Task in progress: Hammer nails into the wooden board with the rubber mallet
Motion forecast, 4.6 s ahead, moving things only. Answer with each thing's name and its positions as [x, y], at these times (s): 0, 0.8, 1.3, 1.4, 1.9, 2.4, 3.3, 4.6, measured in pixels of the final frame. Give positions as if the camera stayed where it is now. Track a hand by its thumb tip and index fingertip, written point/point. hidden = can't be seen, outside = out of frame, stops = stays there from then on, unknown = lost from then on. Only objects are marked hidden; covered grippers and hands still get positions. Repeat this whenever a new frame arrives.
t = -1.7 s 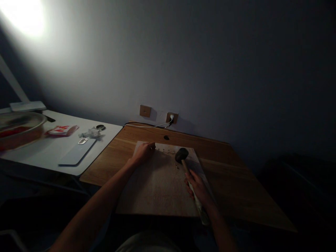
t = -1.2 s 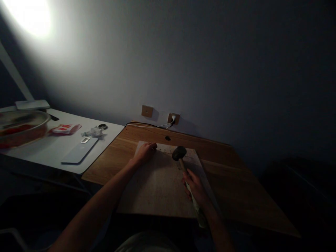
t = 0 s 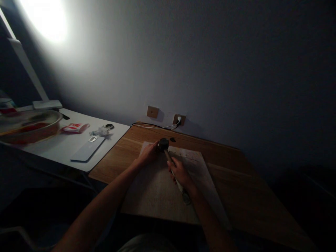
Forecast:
rubber mallet: [173, 167] [198, 185] [198, 186] [198, 186] [198, 185] [198, 185] [176, 169] [190, 185]
small metal nail: hidden hidden [186, 171] [182, 168] [157, 148] [156, 149] [155, 149] hidden
left hand: [158, 151]/[162, 144] [182, 173]/[183, 174] [184, 179]/[185, 180] [179, 172]/[182, 175] [154, 149]/[157, 148] [153, 150]/[156, 149] [152, 151]/[157, 145] [152, 151]/[156, 145]
right hand: [166, 161]/[167, 164] [192, 177]/[192, 174] [192, 176]/[190, 174] [192, 176]/[191, 175] [192, 178]/[193, 180] [192, 178]/[193, 180] [169, 164]/[169, 167] [185, 176]/[189, 165]

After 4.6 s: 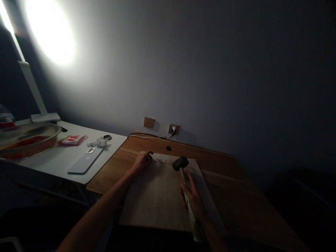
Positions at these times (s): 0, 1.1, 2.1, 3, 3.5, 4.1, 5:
rubber mallet: [186, 193] [185, 202] [185, 200] [280, 215] stops
wooden board: [168, 191] [168, 191] [168, 191] [181, 190] [213, 192] [230, 197] [216, 194]
left hand: [149, 160]/[153, 154] [149, 160]/[153, 156] [151, 160]/[153, 155] [157, 188]/[158, 180] [189, 203]/[191, 190] [215, 211]/[212, 195] [197, 206]/[202, 196]
right hand: [181, 183]/[184, 173] [179, 195]/[176, 192] [181, 191]/[179, 190] [211, 200]/[209, 195] [247, 209]/[242, 203] [279, 225]/[272, 218] [259, 221]/[253, 215]

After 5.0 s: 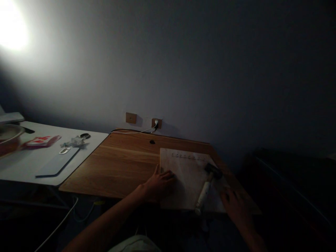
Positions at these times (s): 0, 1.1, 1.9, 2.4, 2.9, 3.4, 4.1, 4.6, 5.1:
rubber mallet: [206, 186] [149, 187] [171, 180] [169, 178] [170, 179] stops
wooden board: [190, 178] [149, 181] [146, 181] stops
small metal nail: [185, 157] [185, 157] [185, 157] [185, 157] [185, 157] [185, 157] [185, 157] [185, 157] [170, 154]
small metal nail: [190, 157] [190, 157] [190, 157] [190, 157] [190, 157] [190, 157] [190, 157] [190, 157] [152, 150]
small metal nail: [195, 158] [195, 158] [195, 158] [195, 158] [195, 158] [177, 153] [155, 148] [154, 135] hidden
small metal nail: [200, 159] [200, 159] [171, 154] [163, 152] [158, 144] hidden hidden hidden hidden
left hand: [173, 191]/[177, 182] [147, 168]/[149, 165] [169, 161]/[171, 159] [169, 155]/[169, 157] [164, 145]/[163, 148] [163, 158]/[164, 158] [158, 157]/[157, 156] [158, 140]/[158, 146] [154, 155]/[153, 155]
right hand: [224, 196]/[220, 191] [159, 187]/[160, 184] [174, 175]/[174, 176] [173, 175]/[171, 177] stops

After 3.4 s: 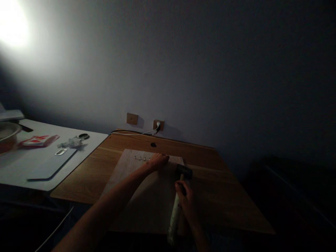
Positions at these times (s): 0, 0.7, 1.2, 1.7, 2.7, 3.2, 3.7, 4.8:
small metal nail: [150, 159] [150, 159] [150, 159] [150, 158] [150, 157] [144, 144] hidden hidden
small metal nail: [160, 160] [160, 159] [159, 145] hidden hidden hidden hidden hidden
left hand: [166, 162]/[167, 163] [160, 162]/[160, 161] [161, 143]/[160, 150] [156, 159]/[155, 159] [149, 159]/[149, 159] [147, 142]/[145, 149] [144, 159]/[145, 159] [145, 155]/[143, 158]

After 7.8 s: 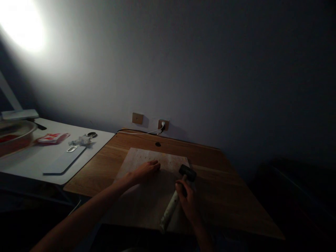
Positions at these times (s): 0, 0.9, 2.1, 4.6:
rubber mallet: [177, 193] [164, 188] stops
wooden board: [154, 187] [153, 187] [117, 174] [149, 185]
left hand: [158, 170]/[158, 173] [129, 198]/[136, 188] [84, 172]/[86, 168] unknown
right hand: [177, 184]/[175, 182] [174, 188]/[175, 177] [140, 189]/[143, 176] unknown

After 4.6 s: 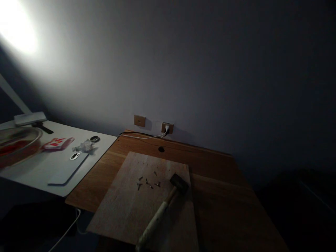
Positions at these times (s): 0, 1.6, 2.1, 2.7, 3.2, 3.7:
rubber mallet: [165, 206] [165, 206] [165, 206] [178, 211] [183, 208] [188, 209]

